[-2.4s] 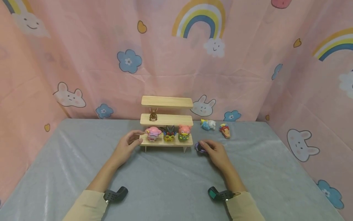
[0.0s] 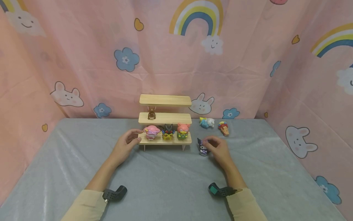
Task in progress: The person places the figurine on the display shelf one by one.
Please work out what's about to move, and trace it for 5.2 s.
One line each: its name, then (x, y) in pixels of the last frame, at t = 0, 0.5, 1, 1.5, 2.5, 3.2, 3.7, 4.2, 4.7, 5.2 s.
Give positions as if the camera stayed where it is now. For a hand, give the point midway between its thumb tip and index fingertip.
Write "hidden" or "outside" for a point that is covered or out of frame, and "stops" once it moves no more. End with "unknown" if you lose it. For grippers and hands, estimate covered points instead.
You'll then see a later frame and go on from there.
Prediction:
purple and black Kuromi figurine: (203, 147) (203, 147) (203, 146) (203, 146) (205, 138) (205, 130) (190, 111) (173, 101) (169, 111) (167, 114)
right hand: (207, 141) (206, 142) (206, 141) (207, 140) (210, 132) (208, 125) (195, 108) (178, 100) (173, 108) (169, 112)

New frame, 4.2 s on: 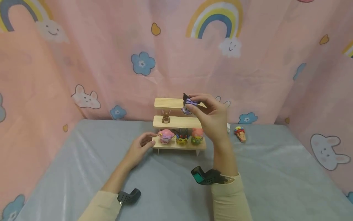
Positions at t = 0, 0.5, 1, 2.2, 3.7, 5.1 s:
purple and black Kuromi figurine: (189, 104) (183, 114) (181, 117) (177, 116) (181, 116) (181, 116)
right hand: (194, 105) (187, 112) (184, 116) (183, 115) (224, 109) (230, 126)

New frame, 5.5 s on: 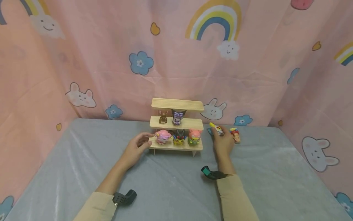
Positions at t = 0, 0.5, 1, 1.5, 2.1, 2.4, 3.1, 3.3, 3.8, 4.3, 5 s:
Pikachu figurine in white and blue costume: (216, 130) (214, 130) (213, 129) (211, 129) (208, 129) stops
right hand: (222, 126) (219, 127) (220, 126) (220, 126) (214, 127) (212, 126) (213, 126) (212, 126) (211, 126) (214, 126) (215, 124)

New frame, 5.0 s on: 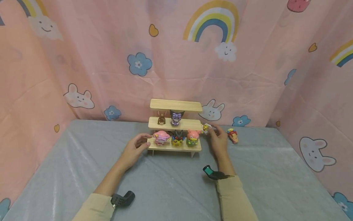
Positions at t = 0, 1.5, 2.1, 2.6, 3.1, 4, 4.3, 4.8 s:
right hand: (213, 125) (206, 131) stops

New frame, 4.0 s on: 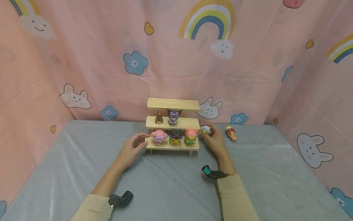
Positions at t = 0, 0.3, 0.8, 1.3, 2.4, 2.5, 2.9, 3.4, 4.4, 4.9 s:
Pikachu figurine in white and blue costume: (205, 130) (205, 130) (205, 130) (205, 130) (206, 130) (207, 129) (210, 122) (209, 118) (199, 117) (198, 117)
right hand: (205, 129) (206, 129) (206, 128) (205, 128) (207, 126) (209, 125) (212, 118) (210, 114) (201, 115) (202, 114)

